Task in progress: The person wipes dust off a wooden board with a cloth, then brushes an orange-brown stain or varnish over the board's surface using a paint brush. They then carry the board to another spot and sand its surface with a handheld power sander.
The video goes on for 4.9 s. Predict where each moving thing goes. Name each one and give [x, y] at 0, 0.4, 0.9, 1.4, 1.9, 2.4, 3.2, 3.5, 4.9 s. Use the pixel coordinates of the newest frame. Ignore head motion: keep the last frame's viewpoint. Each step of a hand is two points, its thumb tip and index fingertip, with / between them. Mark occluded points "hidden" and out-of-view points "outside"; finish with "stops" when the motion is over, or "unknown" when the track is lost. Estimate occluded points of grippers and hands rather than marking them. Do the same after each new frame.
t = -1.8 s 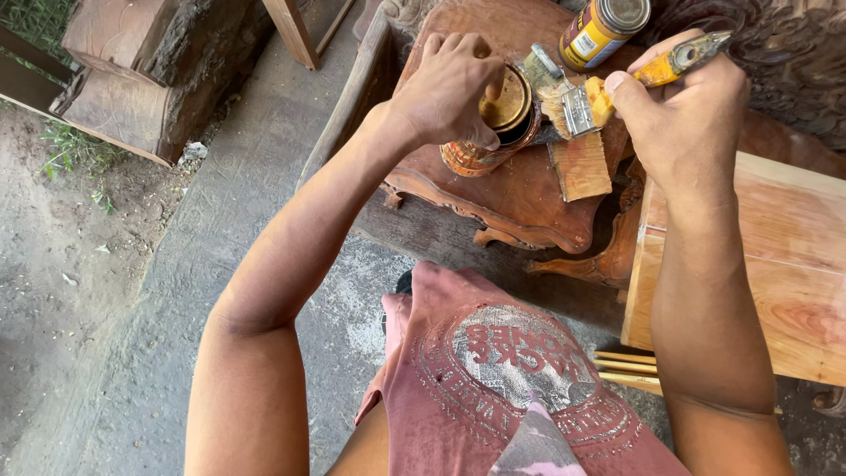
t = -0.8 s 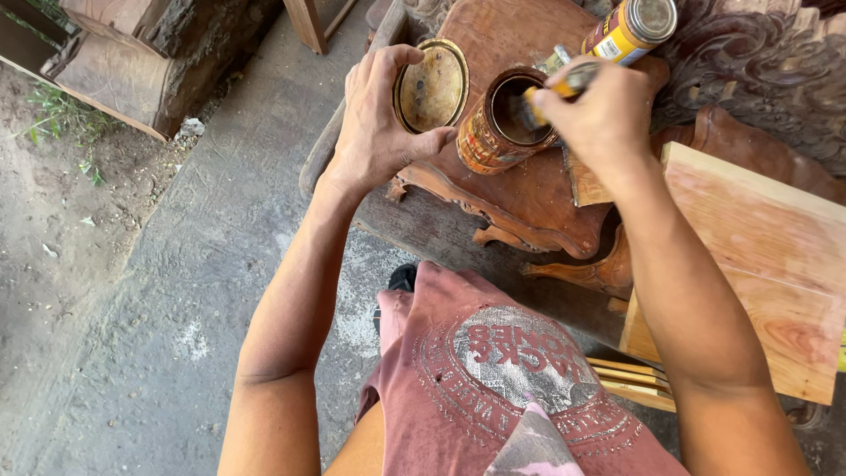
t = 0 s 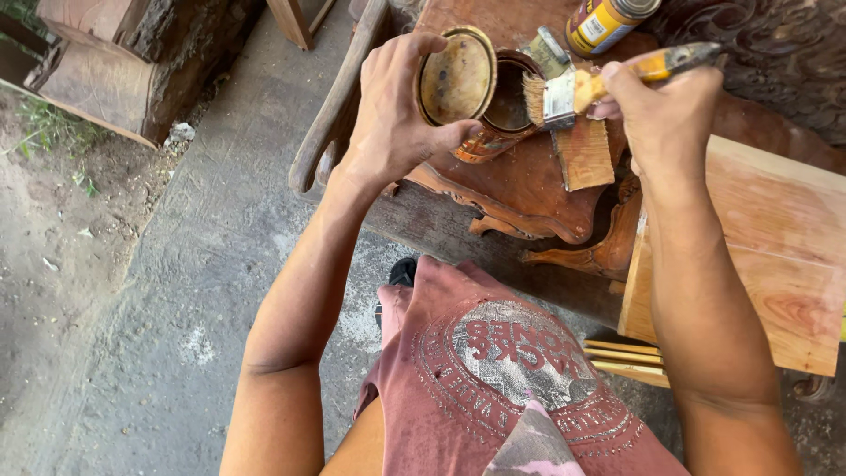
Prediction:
yellow-handled paint brush: [605, 85] [672, 195] [761, 321] [808, 300] [699, 167] [677, 129] [684, 273] [657, 312] [800, 343]
round metal can lid: [456, 78] [515, 98] [483, 90] stops
left hand: [473, 131]/[441, 40] [506, 143]/[513, 76] [570, 243]/[568, 230] [579, 183]/[586, 162] [590, 189]/[595, 160] [594, 194]/[592, 163] [594, 196]/[595, 169] [590, 193]/[587, 165] [592, 213]/[606, 186]
right hand: [613, 70]/[616, 80] [718, 195]/[700, 196] [753, 303]/[756, 305] [798, 292]/[798, 288] [696, 179]/[699, 174] [675, 131]/[681, 125] [673, 274]/[689, 267] [649, 320]/[659, 313] [784, 326]/[785, 327]

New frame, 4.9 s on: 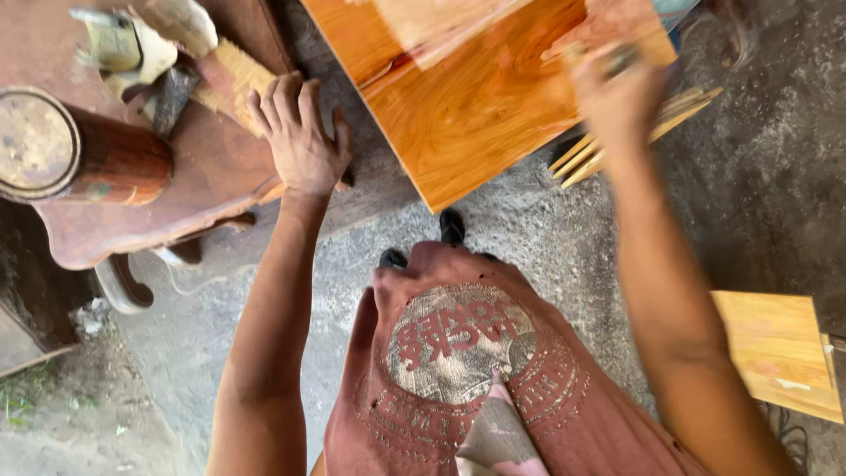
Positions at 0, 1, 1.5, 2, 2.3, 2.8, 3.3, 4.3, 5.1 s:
yellow-handled paint brush: [595, 59] [698, 31] [569, 71] [545, 15] [418, 58] outside outside [650, 63] [558, 106]
right hand: [569, 56]/[572, 57] [679, 46]/[682, 41] [593, 50]/[597, 45] [535, 20]/outside [425, 55]/[423, 56] outside outside [637, 52]/[640, 58] [568, 102]/[569, 105]

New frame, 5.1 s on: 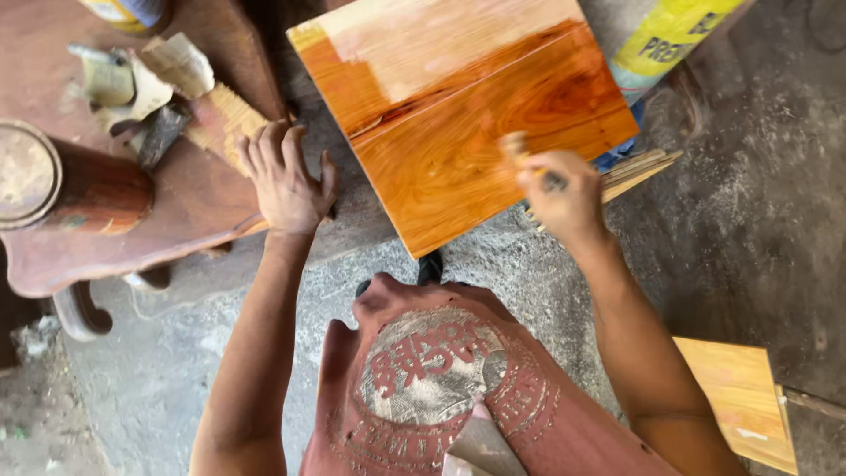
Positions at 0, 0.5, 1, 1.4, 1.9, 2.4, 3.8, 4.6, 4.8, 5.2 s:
yellow-handled paint brush: [533, 165] outside [419, 83] [453, 12] [334, 21] hidden [105, 27] [22, 112] [38, 88] [84, 56]
round metal can lid: [19, 173] [19, 173] [19, 173] [19, 173] [19, 173] [19, 173] [52, 130] outside outside outside
left hand: [325, 156]/[299, 127] [325, 156]/[296, 129] [320, 154]/[290, 127] [319, 149]/[287, 126] [321, 146]/[289, 124] [325, 144]/[292, 121] [125, 146]/[10, 89] outside outside [48, 143]/outside
right hand: [541, 162]/[542, 165] outside [414, 83]/[413, 82] [416, 28]/[413, 28] outside/[346, 1] unknown

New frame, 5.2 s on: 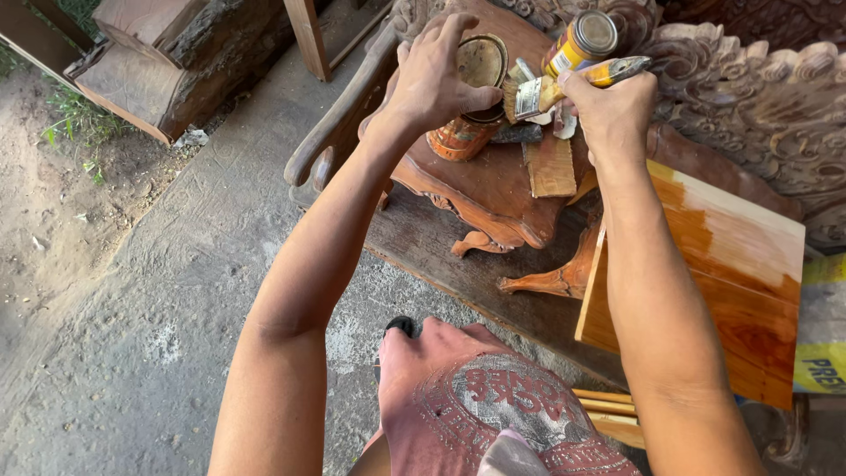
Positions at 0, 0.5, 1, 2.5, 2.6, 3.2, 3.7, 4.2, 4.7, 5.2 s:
yellow-handled paint brush: [566, 86] [692, 215] [724, 227] [807, 220] [803, 223] [779, 241] [734, 258] [713, 267] [824, 272] [822, 255]
round metal can lid: [478, 69] [487, 101] [470, 95] stops
left hand: [489, 99]/[471, 18] [491, 126]/[493, 71] [564, 205]/[572, 169] [557, 217]/[556, 178] [553, 216]/[554, 178] [552, 212]/[554, 176] [555, 213]/[555, 177] [559, 212]/[556, 177] [559, 213]/[556, 178] [554, 212]/[549, 177]
right hand: [566, 76]/[569, 77] [731, 214]/[712, 214] [719, 207]/[709, 216] [809, 186]/[801, 203] unknown

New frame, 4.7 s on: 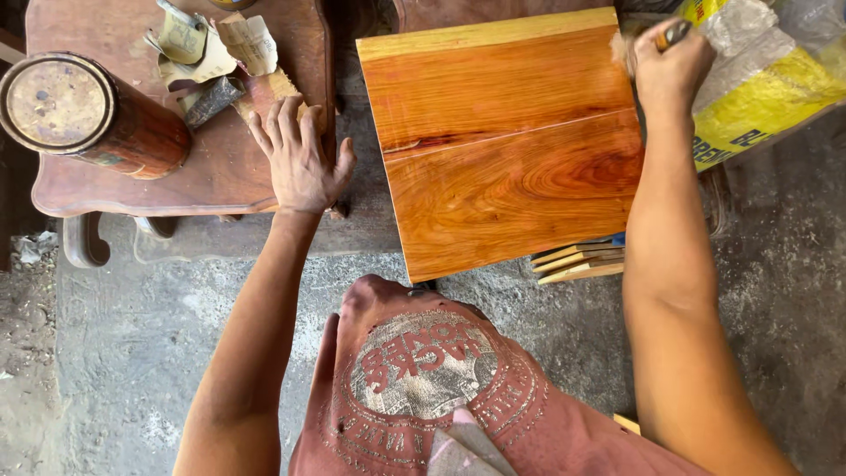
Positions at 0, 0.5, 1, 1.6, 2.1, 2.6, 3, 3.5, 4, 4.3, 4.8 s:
yellow-handled paint brush: [654, 42] [643, 24] outside [704, 105] [537, 149] [427, 227] [575, 346] [575, 393] [616, 447] outside outside
square wooden board with a dark streak: [506, 138] [506, 138] [506, 138] [506, 138] [506, 138] [506, 138] [480, 173] [502, 191] [683, 411] [669, 401] [674, 383]
left hand: [349, 143]/[316, 109] [345, 144]/[311, 111] [341, 145]/[308, 111] [342, 144]/[309, 112] [343, 133]/[312, 104] [347, 209]/[331, 194] [396, 155]/[394, 166] [410, 166]/[415, 144] [682, 317]/[688, 302] [670, 333]/[668, 330] [645, 351]/[644, 349]
right hand: [641, 25]/[638, 34] [632, 27]/[623, 25] outside [681, 100]/[678, 96] [524, 154]/[528, 155] [423, 235]/[422, 230] [562, 342]/[573, 340] [562, 388]/[573, 388] [611, 438]/[619, 439] outside outside

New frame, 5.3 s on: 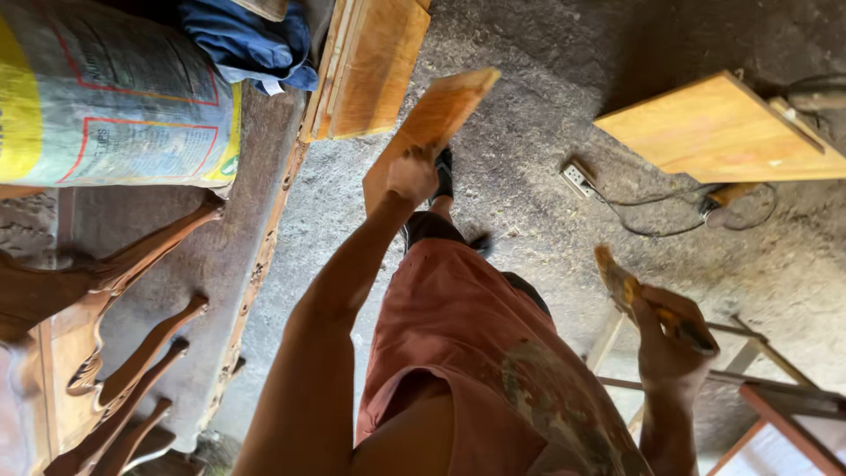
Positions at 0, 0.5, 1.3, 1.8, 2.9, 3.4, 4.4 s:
yellow-handled paint brush: [642, 304] [644, 273] [638, 267] [635, 264] [389, 299] outside hidden
square wooden board with a dark streak: [426, 135] [446, 123] [456, 104] [392, 66] [381, 84] stops
left hand: [436, 158]/[432, 145] [447, 145]/[445, 131] [449, 117]/[452, 109] [401, 81]/[393, 72] [409, 299]/[425, 269] [195, 465]/[185, 454] [200, 452]/[208, 461]
right hand: [638, 304]/[651, 295] [642, 279]/[651, 269] [635, 271]/[643, 260] [632, 265]/[640, 255] [407, 335]/[390, 330] outside outside

